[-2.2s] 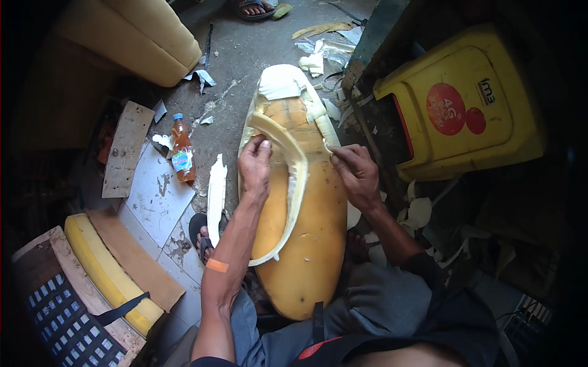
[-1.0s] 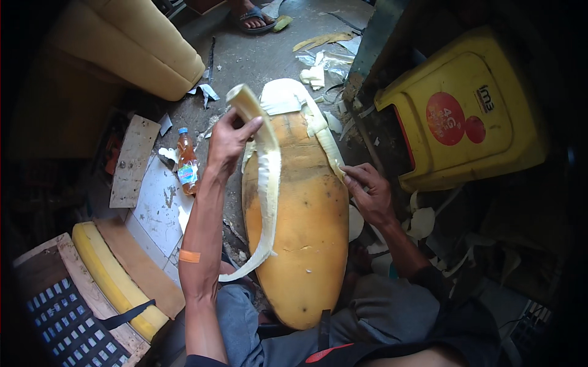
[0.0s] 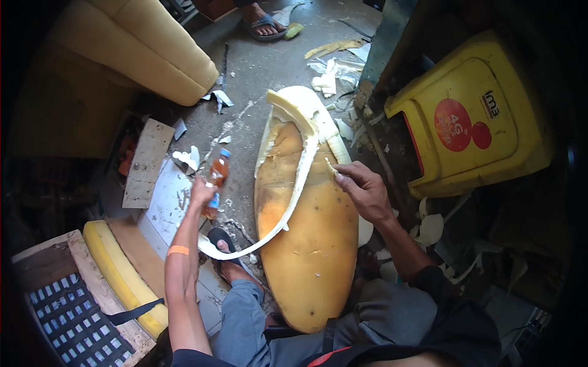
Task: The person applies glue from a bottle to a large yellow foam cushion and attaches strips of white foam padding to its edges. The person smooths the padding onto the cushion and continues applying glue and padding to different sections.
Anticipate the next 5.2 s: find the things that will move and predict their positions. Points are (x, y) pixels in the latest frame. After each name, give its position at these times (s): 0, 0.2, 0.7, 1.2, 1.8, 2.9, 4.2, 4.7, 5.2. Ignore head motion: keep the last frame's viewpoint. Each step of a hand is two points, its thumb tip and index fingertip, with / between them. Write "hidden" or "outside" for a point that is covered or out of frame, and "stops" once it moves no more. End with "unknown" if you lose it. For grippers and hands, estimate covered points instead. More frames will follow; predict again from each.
long white foam strip: (301, 179) (301, 179) (301, 179) (301, 179) (311, 194) (319, 166) (335, 185) (336, 192) (329, 211)
plastic bottle of amber glue: (216, 182) (224, 187) (247, 213) (225, 187) (228, 194) stops
small foam glue applicator: (331, 167) (309, 166) (269, 179) (284, 182) (316, 162) (337, 140) (334, 192) (325, 225) (361, 171)
left hand: (215, 188)/(203, 182) (229, 197)/(214, 183) (254, 229)/(233, 207) (235, 203)/(218, 194) (309, 225)/(309, 208) (323, 199)/(315, 180) (332, 232)/(332, 212) (320, 231)/(312, 216) (289, 182)/(270, 174)
right hand: (337, 177)/(332, 168) (318, 174)/(312, 164) (284, 185)/(278, 177) (298, 192)/(287, 186) (324, 168)/(321, 163) (342, 150)/(337, 140) (337, 194)/(335, 189) (340, 220)/(336, 217) (366, 179)/(364, 168)

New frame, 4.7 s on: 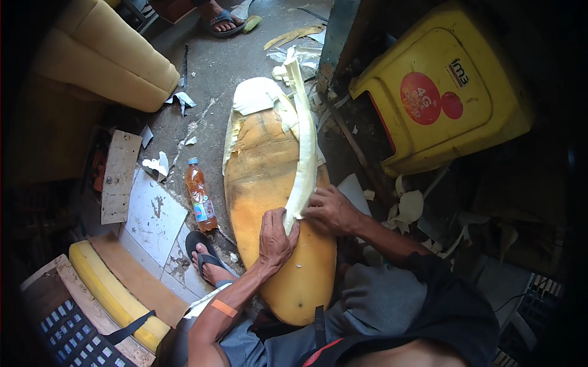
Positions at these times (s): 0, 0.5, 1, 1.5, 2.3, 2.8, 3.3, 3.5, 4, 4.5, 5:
long white foam strip: (304, 179) (298, 199) (298, 199) (298, 199) (311, 180) (311, 179) (309, 182) (311, 186) (318, 181) (318, 180) (309, 162)
plastic bottle of amber glue: (200, 195) (200, 195) (209, 186) (225, 189) (209, 191) stops
small foam glue applicator: (300, 215) (328, 155) (266, 162) (239, 163) (311, 148) (313, 152) (283, 215) (327, 163) (331, 155) (317, 163) (323, 144)
left hand: (296, 221)/(285, 207) (258, 175)/(238, 170) (218, 190)/(201, 183) (228, 198)/(213, 187) (308, 215)/(308, 202) (302, 217)/(297, 194) (290, 234)/(282, 217) (290, 235)/(285, 220) (289, 234)/(284, 220) (289, 234)/(284, 220) (298, 193)/(289, 185)
right hand: (314, 208)/(310, 205) (335, 163)/(332, 152) (276, 168)/(272, 160) (249, 167)/(247, 161) (317, 146)/(315, 141) (321, 152)/(318, 148) (297, 212)/(295, 208) (325, 178)/(323, 172) (332, 169)/(331, 160) (320, 172)/(316, 166) (328, 152)/(326, 144)

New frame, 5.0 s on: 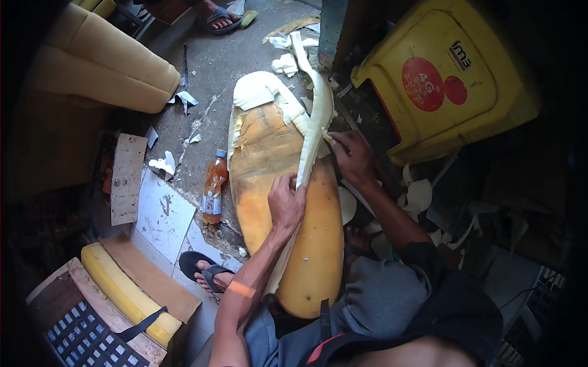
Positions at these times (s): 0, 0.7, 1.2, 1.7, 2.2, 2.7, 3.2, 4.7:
long white foam strip: (309, 156) (310, 156) (295, 150) (295, 150) (295, 150) (295, 150) (295, 150) (291, 160)
plastic bottle of amber glue: (215, 188) (215, 188) (219, 171) (203, 177) (228, 186) (221, 178) (215, 177) (215, 177)
small foam glue applicator: (326, 136) (310, 143) (329, 158) (269, 158) (244, 159) (287, 147) (324, 140) (301, 163)
left hand: (303, 187)/(294, 179) (299, 224)/(288, 213) (238, 175)/(208, 164) (212, 190)/(197, 181) (228, 200)/(212, 184) (222, 190)/(209, 171) (258, 210)/(251, 187) (296, 213)/(282, 198)
right hand: (332, 144)/(329, 136) (314, 162)/(309, 156) (337, 170)/(332, 160) (282, 164)/(279, 157) (254, 165)/(251, 159) (294, 150)/(281, 145) (330, 144)/(321, 139) (310, 164)/(306, 157)

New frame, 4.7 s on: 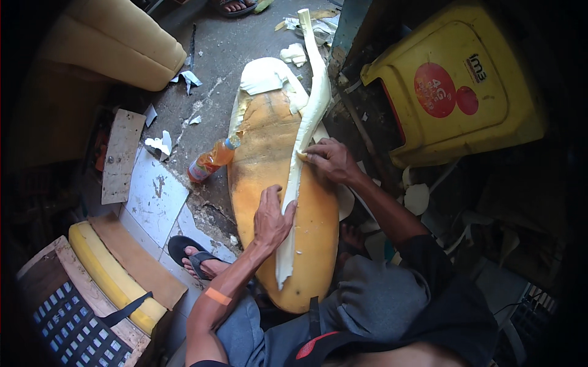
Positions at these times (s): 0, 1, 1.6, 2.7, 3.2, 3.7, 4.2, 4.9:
long white foam strip: (300, 147) (298, 148) (295, 163) (299, 153) (299, 150) (298, 155) (302, 146) (304, 142)
small foam glue applicator: (301, 154) (285, 192) (284, 246) (292, 223) (284, 196) (273, 240) (282, 220) (300, 167)
left hand: (292, 205)/(279, 188) (286, 224)/(280, 205) (277, 227)/(276, 210) (280, 229)/(279, 212) (275, 225)/(278, 220) (264, 219)/(277, 221) (277, 225)/(280, 219) (279, 227)/(279, 224)
right hand: (310, 155)/(307, 149) (297, 197)/(292, 192) (297, 252)/(290, 246) (306, 228)/(298, 222) (297, 206)/(291, 197) (289, 247)/(281, 240) (297, 225)/(292, 222) (308, 174)/(303, 168)

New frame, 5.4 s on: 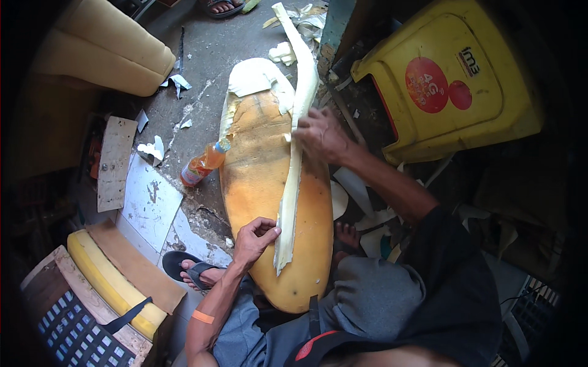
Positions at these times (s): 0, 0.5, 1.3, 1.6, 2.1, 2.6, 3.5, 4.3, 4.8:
long white foam strip: (296, 151) (296, 139) (294, 143) (298, 143) (297, 144) (301, 132) (301, 132) (293, 137) (169, 156)
plastic bottle of amber glue: (204, 163) (204, 163) (204, 163) (204, 163) (204, 163) (204, 163) (127, 194) (121, 190) (121, 190)
small foam glue applicator: (288, 138) (285, 150) (295, 151) (311, 141) (306, 155) (363, 165) hidden hidden hidden
left hand: (279, 229)/(275, 226) (279, 229)/(277, 226) (277, 231)/(275, 228) (275, 228)/(274, 226) (275, 227)/(274, 225) (231, 195)/(223, 180) (126, 183)/(125, 188) (300, 157)/(280, 126) (133, 208)/(117, 175)
right hand: (304, 141)/(298, 138) (298, 155)/(294, 155) (306, 153)/(299, 148) (321, 141)/(315, 137) (319, 156)/(314, 154) (364, 173)/(368, 159) (408, 188)/(408, 176) (359, 206)/(367, 180) (364, 208)/(369, 177)

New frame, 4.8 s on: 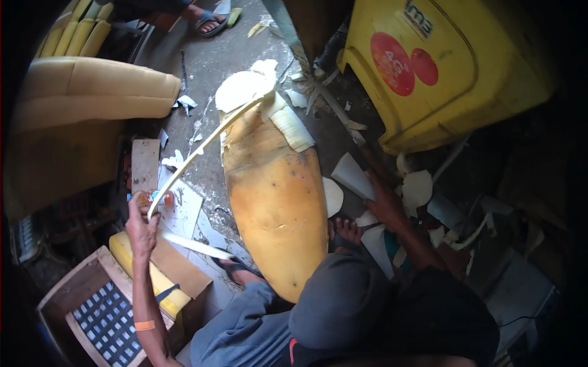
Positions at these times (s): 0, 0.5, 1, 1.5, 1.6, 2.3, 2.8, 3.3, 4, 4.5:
long white foam strip: (179, 172) (203, 170) (191, 186) (168, 178) (187, 170) (200, 170) (200, 176) stops
wedge-shaped white foam offcut: (353, 176) (386, 213) (386, 213) (386, 213) (386, 213) (386, 213) (386, 213) (400, 189) stops
oval white foam offcut: (333, 196) (333, 196) (333, 196) (333, 196) (333, 196) (333, 196) (335, 193) (415, 184) (472, 182) (472, 182)
L-shaped white foam offcut: (377, 248) (377, 248) (377, 248) (377, 248) (377, 248) (377, 248) (377, 248) (377, 248) (404, 224) (427, 227)
left hand: (156, 215)/(140, 192) (147, 254)/(135, 238) (165, 258)/(150, 247) (170, 239)/(155, 231) (181, 227)/(165, 217) (218, 197)/(209, 182) (230, 205)/(224, 198) (205, 218)/(203, 211) (224, 252)/(223, 248) (311, 268)/(310, 265)
right hand: (368, 202)/(372, 170) (363, 194)/(371, 158) (232, 125)/(221, 117) (178, 116)/(160, 107) (194, 129)/(178, 115) (340, 197)/(346, 186) (340, 202)/(355, 176) (408, 201)/(424, 192) (411, 237)/(423, 219) (478, 193)/(493, 200)

